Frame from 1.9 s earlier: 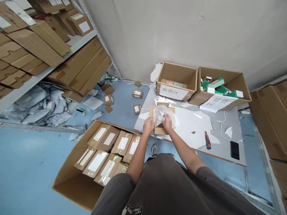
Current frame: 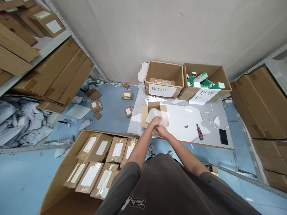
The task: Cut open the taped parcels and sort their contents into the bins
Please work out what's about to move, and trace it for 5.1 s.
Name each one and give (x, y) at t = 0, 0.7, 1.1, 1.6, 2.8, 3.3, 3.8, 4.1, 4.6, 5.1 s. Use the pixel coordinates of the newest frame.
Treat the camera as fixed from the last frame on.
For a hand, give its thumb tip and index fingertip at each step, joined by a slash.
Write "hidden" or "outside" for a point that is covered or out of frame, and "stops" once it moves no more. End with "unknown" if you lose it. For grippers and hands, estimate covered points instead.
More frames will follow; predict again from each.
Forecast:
small open cardboard box: (155, 116) (155, 115) (153, 115) (167, 114) (211, 158) stops
white translucent wrapping: (157, 116) (153, 114) (154, 117) (167, 116) (208, 157) stops
left hand: (162, 118)/(162, 119) (150, 127)/(149, 120) (151, 128)/(151, 127) (164, 128)/(165, 128) (229, 162)/(232, 161) (199, 152)/(200, 146) (130, 173)/(124, 166) (97, 197)/(84, 195) (98, 187)/(86, 187) (97, 189)/(85, 185)
right hand: (155, 131)/(153, 129) (156, 122)/(155, 118) (161, 127)/(160, 123) (174, 129)/(174, 124) (248, 184)/(252, 177) (230, 154)/(232, 146) (154, 147)/(151, 138) (112, 164)/(103, 157) (104, 168)/(98, 164) (106, 169)/(98, 166)

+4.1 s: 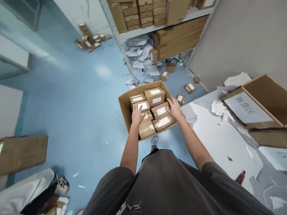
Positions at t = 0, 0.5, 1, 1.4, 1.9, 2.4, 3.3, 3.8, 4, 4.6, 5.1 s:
taped parcel with white labels: (142, 106) (140, 106) (140, 106) (151, 99) (215, 125) (223, 139) (228, 137) (230, 134) (232, 134) (229, 137) (224, 135)
left hand: (145, 114)/(142, 106) (138, 112)/(134, 106) (136, 113)/(134, 104) (146, 107)/(143, 98) (206, 130)/(208, 119) (208, 144)/(214, 133) (215, 139)/(221, 135) (231, 132)/(232, 124) (232, 131)/(232, 124) (228, 133)/(232, 131) (219, 134)/(224, 129)
right hand: (167, 108)/(167, 99) (149, 108)/(147, 102) (146, 110)/(145, 104) (158, 106)/(158, 99) (218, 135)/(222, 128) (231, 150)/(234, 143) (219, 145)/(224, 140) (239, 138)/(241, 135) (237, 138)/(242, 136) (234, 141)/(235, 138) (227, 141)/(230, 138)

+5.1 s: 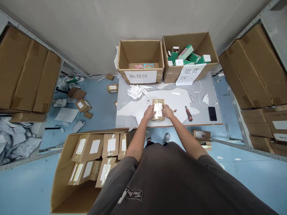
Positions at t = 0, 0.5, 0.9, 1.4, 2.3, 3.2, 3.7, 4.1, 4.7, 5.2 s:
taped parcel with white labels: (158, 109) (158, 109) (157, 106) (156, 101) (160, 113) (154, 111) (155, 109) (156, 109) (157, 107) (154, 109)
left hand: (155, 113)/(154, 105) (155, 118)/(155, 110) (154, 106)/(150, 98) (152, 111)/(152, 103) (157, 121)/(154, 112) (153, 122)/(148, 113) (153, 121)/(151, 112) (155, 121)/(151, 113) (155, 120)/(153, 112) (152, 122)/(148, 112)
right hand: (163, 110)/(162, 105) (162, 117)/(161, 111) (163, 103)/(162, 97) (161, 110)/(160, 104) (164, 118)/(166, 109) (158, 124)/(154, 117) (161, 119)/(159, 114) (157, 123)/(152, 117) (161, 119)/(158, 114) (162, 120)/(161, 111)

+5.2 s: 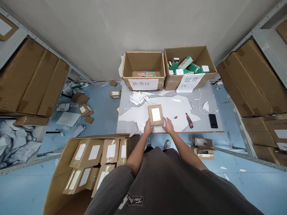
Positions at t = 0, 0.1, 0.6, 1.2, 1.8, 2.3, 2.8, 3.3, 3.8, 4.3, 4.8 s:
red and black utility knife: (189, 121) (189, 121) (189, 121) (189, 121) (189, 118) (173, 113) (155, 112) (155, 115) (163, 125) (165, 127) (168, 131)
left hand: (153, 127)/(149, 117) (153, 127)/(151, 117) (157, 124)/(153, 117) (158, 126)/(157, 116) (159, 126)/(154, 118) (153, 118)/(148, 109) stops
right hand: (163, 125)/(162, 117) (162, 126)/(162, 118) (162, 123)/(158, 117) (166, 123)/(165, 117) (189, 121)/(191, 119) (173, 116)/(174, 111) (155, 114)/(154, 110) (157, 119)/(155, 114) (166, 131)/(163, 125) (168, 132)/(165, 127) (170, 136)/(168, 130)

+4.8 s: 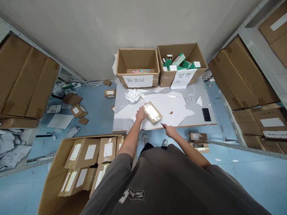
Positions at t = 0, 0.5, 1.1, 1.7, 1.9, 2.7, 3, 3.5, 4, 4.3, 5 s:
taped parcel with white labels: (152, 112) (151, 112) (152, 114) (151, 116) (151, 116) (151, 115) (150, 116) (150, 119) (151, 117) (150, 117) (149, 115)
red and black utility knife: (164, 126) (172, 117) (167, 122) (167, 122) (166, 122) (168, 122) (167, 123) (167, 119) (173, 117) (170, 115) (167, 113)
left hand: (149, 114)/(142, 106) (150, 116)/(144, 110) (155, 123)/(157, 117) (154, 124)/(157, 116) (154, 124)/(157, 117) (156, 118)/(158, 113) (156, 118)/(158, 114) (156, 118)/(156, 116) (156, 123)/(157, 115) (155, 120)/(153, 110) (147, 124)/(153, 119)
right hand: (166, 130)/(164, 125) (172, 120)/(172, 117) (167, 123)/(166, 122) (167, 122)/(164, 122) (167, 122)/(164, 122) (170, 122)/(168, 124) (166, 124)/(166, 123) (167, 121)/(166, 119) (173, 118)/(172, 117) (170, 112)/(169, 114) (166, 112)/(166, 113)

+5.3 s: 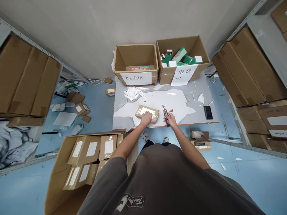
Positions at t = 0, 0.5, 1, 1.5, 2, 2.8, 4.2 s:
red and black utility knife: (166, 115) (167, 119) (163, 119) (161, 121) (166, 120) (162, 117) (168, 115)
left hand: (153, 122)/(152, 114) (152, 122)/(152, 115) (152, 123)/(153, 116) (152, 123)/(153, 116) (153, 117)/(156, 111) (153, 117)/(155, 115) (154, 118)/(152, 108)
right hand: (165, 113)/(166, 114) (165, 117)/(166, 118) (162, 119)/(162, 120) (162, 120)/(162, 123) (165, 119)/(164, 119) (162, 118)/(162, 116) (168, 116)/(167, 114)

